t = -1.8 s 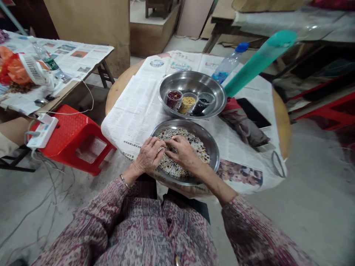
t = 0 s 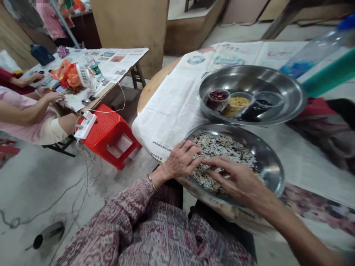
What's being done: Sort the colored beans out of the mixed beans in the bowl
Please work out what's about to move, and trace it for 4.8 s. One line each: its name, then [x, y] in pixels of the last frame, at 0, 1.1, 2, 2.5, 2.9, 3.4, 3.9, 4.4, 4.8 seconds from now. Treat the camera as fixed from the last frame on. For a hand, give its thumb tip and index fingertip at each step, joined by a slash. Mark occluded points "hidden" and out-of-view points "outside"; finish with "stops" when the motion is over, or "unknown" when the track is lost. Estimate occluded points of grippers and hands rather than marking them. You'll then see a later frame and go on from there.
right hand: [211, 170]/[201, 167] [237, 150]/[228, 146] [213, 148]/[209, 143] [241, 164]/[236, 163] [224, 162]/[213, 152] [235, 175]/[227, 168] unknown

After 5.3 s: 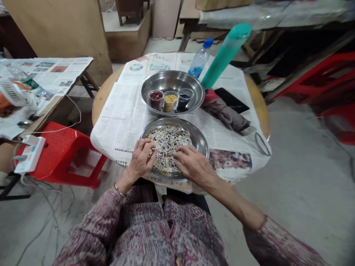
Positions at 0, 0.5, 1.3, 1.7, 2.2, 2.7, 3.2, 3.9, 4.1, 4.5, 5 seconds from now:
left hand: [155, 151]/[157, 148] [163, 149]/[166, 140] [165, 161]/[173, 159] [178, 157]/[182, 146] [171, 148]/[177, 145] [180, 159]/[191, 160] [164, 147]/[165, 142] [190, 141]/[190, 141] [168, 133]/[169, 134] [180, 165]/[184, 156] [169, 138]/[167, 129]
right hand: [176, 159]/[172, 158] [173, 148]/[168, 143] [189, 155]/[182, 154] [191, 155]/[185, 150] [192, 155]/[187, 152] [198, 155]/[192, 154] stops

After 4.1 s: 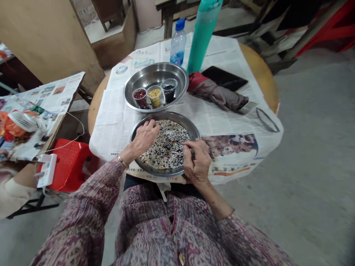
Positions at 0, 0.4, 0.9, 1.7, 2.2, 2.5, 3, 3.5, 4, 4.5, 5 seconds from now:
left hand: [157, 131]/[159, 131] [174, 161]/[176, 151] [160, 136]/[157, 127] [166, 141]/[171, 142] [160, 158]/[163, 153] [164, 143]/[163, 146] [145, 158]/[149, 158] [143, 160]/[149, 159] [144, 160]/[148, 159] [144, 160]/[143, 149] [145, 158]/[144, 149]
right hand: [186, 148]/[181, 146] [185, 148]/[181, 147] [185, 148]/[181, 147] [185, 149]/[181, 147] [185, 149]/[181, 148] [185, 150]/[180, 148] [163, 146]/[164, 138] [164, 171]/[161, 174] [159, 143]/[159, 136] [147, 163]/[142, 162] [167, 161]/[162, 154]

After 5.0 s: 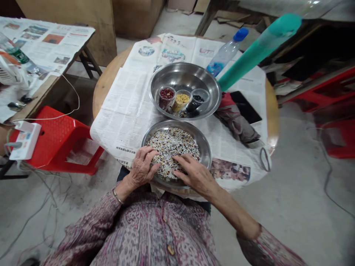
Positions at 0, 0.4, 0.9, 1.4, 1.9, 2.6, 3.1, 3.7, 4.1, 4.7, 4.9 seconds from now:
left hand: [159, 163]/[160, 154] [158, 163]/[159, 152] [158, 163]/[158, 150] [158, 162]/[159, 151] [158, 162]/[159, 152] [157, 162]/[158, 150] [158, 155]/[164, 148] [167, 154]/[173, 152] [159, 167]/[163, 173] [172, 157]/[177, 155] [181, 159]/[187, 162]
right hand: [175, 169]/[171, 160] [160, 143]/[158, 138] [163, 164]/[161, 164] [168, 155]/[163, 156] [169, 169]/[162, 170] [156, 167]/[154, 166] [186, 153]/[184, 147] [176, 156]/[171, 155] [177, 171]/[173, 174] [191, 162]/[182, 157] [197, 162]/[189, 155]

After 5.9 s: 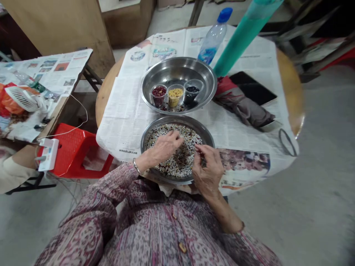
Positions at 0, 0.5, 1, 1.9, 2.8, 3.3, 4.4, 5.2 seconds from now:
left hand: [174, 143]/[179, 144] [158, 153]/[159, 155] [157, 155]/[159, 156] [156, 156]/[157, 160] [149, 152]/[152, 147] stops
right hand: [197, 154]/[193, 145] [193, 155]/[184, 150] [191, 155]/[184, 150] [179, 153]/[177, 152] [155, 158]/[149, 157] [150, 143]/[150, 140] [163, 146]/[164, 137] [163, 146]/[161, 135]

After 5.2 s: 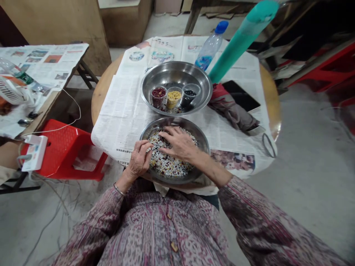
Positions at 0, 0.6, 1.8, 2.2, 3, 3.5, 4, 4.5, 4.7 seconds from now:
left hand: [151, 151]/[154, 147] [151, 152]/[155, 148] [181, 138]/[189, 136] [176, 142]/[183, 139] [156, 156]/[161, 157] [153, 156]/[158, 155] [153, 155]/[157, 155] stops
right hand: [161, 147]/[159, 136] [185, 159]/[184, 163] [195, 144]/[188, 136] [188, 149]/[183, 139] [175, 144]/[168, 141] [170, 153]/[163, 154] [179, 154]/[177, 149] [166, 150]/[158, 148] [164, 167]/[160, 169]

